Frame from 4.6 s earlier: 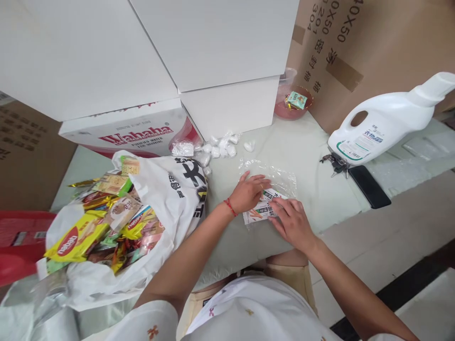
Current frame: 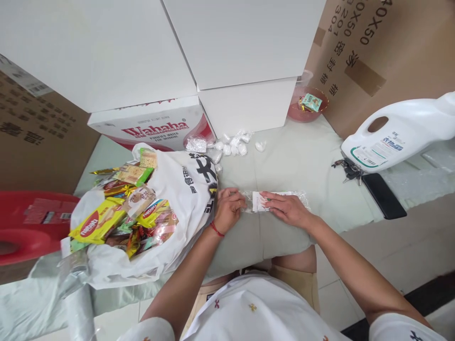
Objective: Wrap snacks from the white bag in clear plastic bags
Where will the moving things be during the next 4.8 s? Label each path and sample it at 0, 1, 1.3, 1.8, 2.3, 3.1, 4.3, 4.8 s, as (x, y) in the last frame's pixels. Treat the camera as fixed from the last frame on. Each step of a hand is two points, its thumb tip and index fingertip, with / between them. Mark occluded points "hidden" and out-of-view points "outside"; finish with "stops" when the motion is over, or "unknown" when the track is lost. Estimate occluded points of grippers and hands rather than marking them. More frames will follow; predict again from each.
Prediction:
left hand: (238, 204)/(248, 207) (250, 197)/(245, 196) (235, 196)/(234, 195) (249, 195)/(242, 198) unknown
right hand: (275, 208)/(264, 208) (273, 209)/(258, 206) (273, 208)/(259, 207) (274, 208)/(260, 207) (274, 208)/(261, 207) (270, 208)/(260, 206) (289, 201)/(289, 191) (291, 214)/(284, 200)

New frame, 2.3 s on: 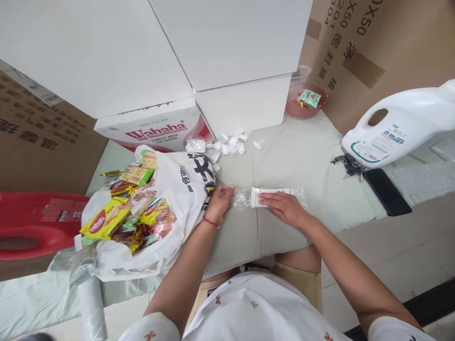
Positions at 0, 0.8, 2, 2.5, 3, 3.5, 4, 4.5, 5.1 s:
green and white cracker packet: (271, 198) (271, 198) (270, 193) (270, 196) (266, 193) (261, 195) (251, 202) (266, 215) (255, 203)
clear plastic wrap sheet: (269, 198) (279, 197) (276, 199) (273, 199) (266, 193) (261, 195) (248, 195) (261, 207) (255, 203)
right hand: (271, 205)/(258, 204) (267, 205)/(257, 203) (285, 198)/(286, 188) (287, 211)/(279, 197) (275, 202)/(265, 192) (269, 191)/(265, 194) (255, 201)/(254, 200) (270, 213)/(267, 211) (258, 207)/(259, 203)

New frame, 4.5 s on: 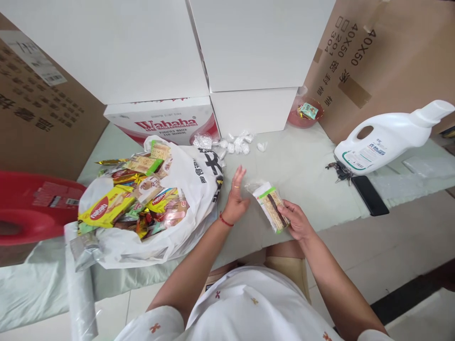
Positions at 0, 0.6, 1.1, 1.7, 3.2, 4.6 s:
green and white cracker packet: (272, 208) (262, 198) (265, 203) (259, 200) (273, 191) (265, 194)
clear plastic wrap sheet: (267, 201) (262, 198) (265, 203) (259, 200) (273, 191) (265, 194)
left hand: (253, 192)/(249, 173) (263, 189)/(263, 192) (257, 186)/(259, 204) (255, 179)/(260, 189) (265, 187)/(270, 191) (258, 179)/(264, 182)
right hand: (277, 206)/(272, 206) (265, 201)/(264, 198) (266, 197)/(265, 204) (264, 199)/(267, 209) (274, 197)/(273, 192) (273, 194)/(270, 197)

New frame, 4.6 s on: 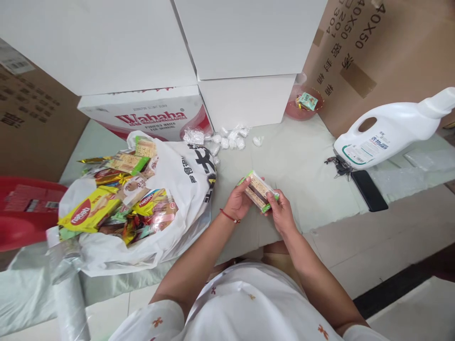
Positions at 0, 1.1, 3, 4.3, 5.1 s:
clear plastic wrap sheet: hidden hidden (252, 130) (249, 220) (263, 200)
left hand: (252, 177)/(259, 180) (256, 188)/(257, 186) (205, 247)/(210, 241) (241, 217)/(243, 213) (239, 208)/(242, 204)
right hand: (268, 192)/(265, 195) (269, 191)/(268, 183) (259, 121)/(255, 124) (256, 217)/(260, 216) (286, 187)/(286, 186)

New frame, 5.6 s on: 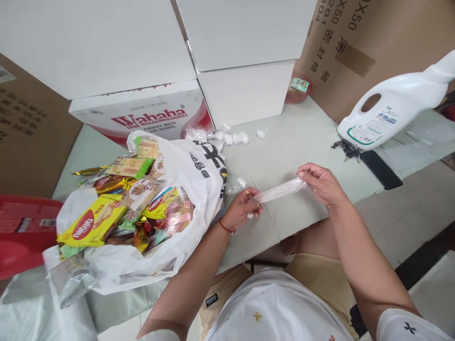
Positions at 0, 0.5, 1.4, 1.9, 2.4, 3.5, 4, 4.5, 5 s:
clear plastic wrap sheet: (280, 190) (307, 198) (263, 195) (266, 197) (270, 197) (271, 193) (258, 197) stops
left hand: (264, 204)/(258, 196) (261, 201)/(261, 223) (265, 196)/(260, 199) (263, 195)/(259, 196) (256, 190)/(254, 195) (261, 198)/(256, 204) (259, 203)/(254, 208) (259, 205)/(250, 210) (251, 182)/(253, 192)
right hand: (300, 173)/(299, 173) (319, 158)/(321, 159) (258, 178)/(261, 177) (259, 187)/(263, 189) (267, 186)/(268, 188) (277, 175)/(280, 177) (266, 188)/(268, 194) unknown

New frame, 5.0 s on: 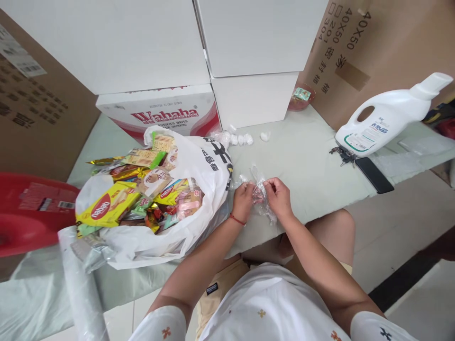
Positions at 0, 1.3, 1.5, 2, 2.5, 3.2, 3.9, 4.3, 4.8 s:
clear plastic wrap sheet: (262, 194) (278, 185) (278, 185) (288, 181) (286, 177) (290, 177) (289, 180) (293, 183) (278, 179)
left hand: (254, 178)/(254, 188) (246, 183)/(240, 183) (261, 194)/(259, 187) (269, 173)/(272, 174) (268, 181)/(264, 167) (266, 180)/(266, 168) (266, 177)/(267, 168) (267, 184)/(269, 180) (254, 166)/(254, 160)
right hand: (266, 182)/(265, 187) (308, 167)/(307, 170) (306, 168)/(306, 171) (304, 162)/(304, 165) (302, 176)/(304, 178) (279, 200)/(277, 195) (295, 200)/(293, 202) (314, 170)/(315, 164) (291, 167)/(292, 166)

